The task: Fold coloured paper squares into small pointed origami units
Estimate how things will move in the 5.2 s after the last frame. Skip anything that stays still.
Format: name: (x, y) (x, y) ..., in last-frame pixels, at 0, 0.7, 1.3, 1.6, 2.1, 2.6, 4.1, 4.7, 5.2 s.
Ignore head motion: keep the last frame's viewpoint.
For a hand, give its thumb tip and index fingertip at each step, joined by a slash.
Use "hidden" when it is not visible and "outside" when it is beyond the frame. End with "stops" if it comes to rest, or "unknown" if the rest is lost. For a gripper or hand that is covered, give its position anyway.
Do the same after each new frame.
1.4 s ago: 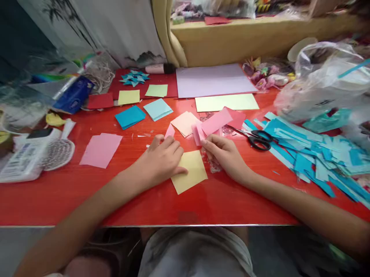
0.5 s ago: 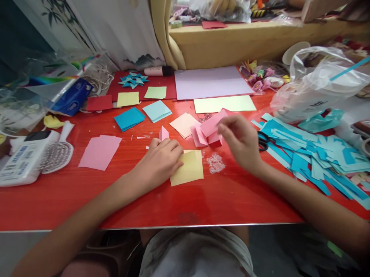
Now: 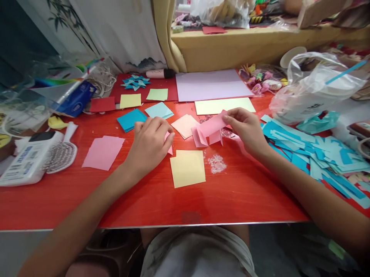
folded pink paper: (213, 124) (194, 138) (190, 138) (180, 127) (151, 129) (150, 127) hidden (147, 126) (147, 126)
folded pink paper: (215, 138) (215, 138) (215, 138) (215, 138) (215, 138) (214, 132) (174, 132) (147, 135) (149, 136)
left hand: (171, 134)/(170, 135) (177, 154)/(187, 152) (177, 148)/(184, 144) (168, 135)/(174, 130) (150, 123)/(148, 127) (145, 116)/(145, 118) (157, 132)/(157, 134) (139, 131)/(135, 134) (142, 130)/(140, 134)
right hand: (225, 118)/(225, 119) (212, 132)/(206, 137) (209, 139)/(201, 139) (210, 139)/(203, 135) (211, 137)/(205, 135) (216, 133)/(219, 118) (205, 157)/(202, 140) (207, 151)/(201, 140) (207, 151)/(201, 141)

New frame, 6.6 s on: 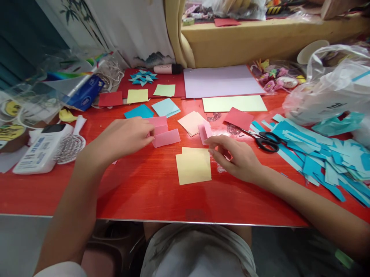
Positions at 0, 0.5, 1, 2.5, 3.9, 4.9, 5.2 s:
folded pink paper: (166, 138) (161, 140) (156, 142) stops
folded pink paper: (205, 133) (205, 133) (206, 134) (158, 149) (156, 153) stops
yellow paper square: (194, 167) (194, 167) (194, 167) (194, 167) (194, 167) (218, 158) (215, 154)
yellow paper square: (196, 162) (196, 162) (196, 162) (196, 162) (196, 162) (221, 159) (219, 163)
right hand: (212, 151)/(207, 145) (212, 152)/(207, 147) (211, 144)/(217, 140) (211, 149)/(210, 153) (207, 153)/(206, 157) (218, 130)/(218, 133) (221, 127)/(220, 130)

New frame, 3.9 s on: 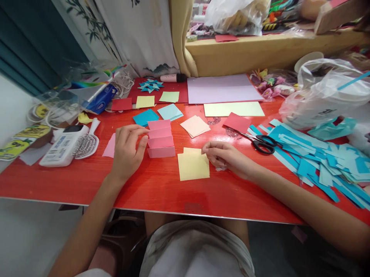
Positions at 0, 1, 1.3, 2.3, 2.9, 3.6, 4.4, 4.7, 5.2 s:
yellow paper square: (194, 165) (216, 157) (213, 154) (206, 136) (205, 143) stops
yellow paper square: (196, 162) (219, 158) stops
left hand: (146, 139)/(150, 132) (215, 172)/(218, 167) (202, 156)/(213, 152) (199, 145)/(200, 147) (202, 148)/(199, 137) (204, 149)/(201, 137) (202, 148)/(200, 137) (201, 147)/(200, 137) (199, 146)/(200, 137)
right hand: (205, 151)/(205, 155) (217, 132)/(217, 135) (219, 129)/(218, 132) (218, 130)/(203, 136) (207, 144)/(204, 139) (209, 142)/(208, 143) stops

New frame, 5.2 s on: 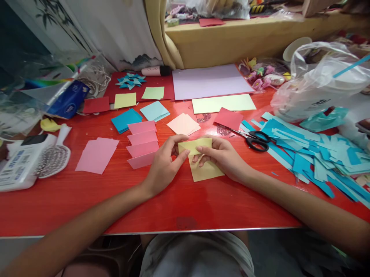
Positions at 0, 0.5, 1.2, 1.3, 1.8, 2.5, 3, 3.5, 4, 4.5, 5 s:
yellow paper square: (195, 146) (194, 147) (193, 160) (191, 165) (199, 165) (184, 161) (182, 137) (207, 127) (205, 132) (200, 145) (210, 150)
left hand: (188, 151)/(188, 141) (187, 150)/(189, 141) (191, 154)/(192, 145) (192, 155)/(192, 152) (191, 153)/(187, 157) (182, 144)/(181, 151) (167, 127)/(167, 129) (186, 150)/(188, 141) (192, 161)/(194, 152) (193, 159)/(192, 144) (197, 161)/(199, 148)
right hand: (197, 148)/(195, 147) (196, 148)/(195, 149) (193, 154)/(197, 159) (191, 159)/(197, 164) (193, 155)/(199, 159) (191, 166)/(203, 177) (200, 147)/(194, 136) (212, 127)/(210, 125) (211, 128)/(211, 128) (206, 140)/(208, 137) (213, 139)/(210, 128)

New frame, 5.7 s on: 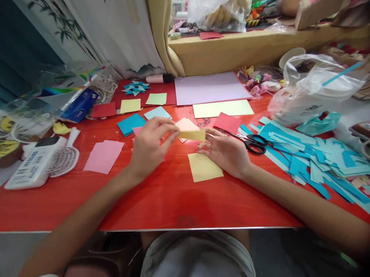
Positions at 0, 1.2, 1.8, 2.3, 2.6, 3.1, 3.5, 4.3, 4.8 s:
yellow paper square: (192, 135) (178, 110) stops
yellow paper square: (205, 166) (210, 169) (195, 140) (196, 144) (198, 144) (201, 144) stops
left hand: (176, 131)/(179, 131) (202, 171)/(203, 157) (192, 144)/(191, 147) (186, 142)/(188, 135) (184, 146)/(187, 141) (195, 158)/(200, 154) (196, 158)/(200, 152) stops
right hand: (213, 138)/(205, 130) (217, 131)/(212, 132) (200, 141)/(192, 138) (201, 152)/(193, 156) (202, 138)/(197, 144) (206, 135)/(198, 138) (208, 132)/(201, 138) stops

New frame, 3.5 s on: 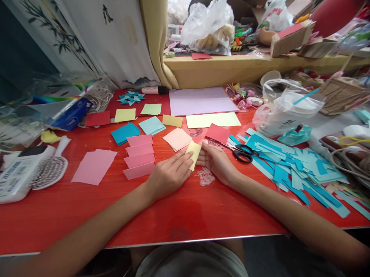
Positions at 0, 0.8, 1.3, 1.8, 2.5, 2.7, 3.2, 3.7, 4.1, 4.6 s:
yellow paper square: (193, 155) (194, 155) (194, 155) (194, 156) (194, 157) (194, 157) (194, 160) (191, 168) stops
left hand: (188, 168)/(193, 162) (189, 169)/(195, 162) (189, 170)/(196, 163) (191, 170)/(195, 164) (191, 171)/(195, 164) (191, 171)/(196, 164) (193, 173)/(196, 167) (188, 162)/(186, 154) (188, 158)/(184, 159) (189, 161)/(183, 166)
right hand: (200, 143)/(193, 148) (201, 145)/(193, 147) (201, 144)/(193, 147) (197, 147)/(193, 150) (197, 148)/(192, 150) (197, 148)/(193, 151) (196, 150)/(190, 152) (191, 156)/(189, 163) (190, 158)/(188, 165) (192, 157)/(193, 166)

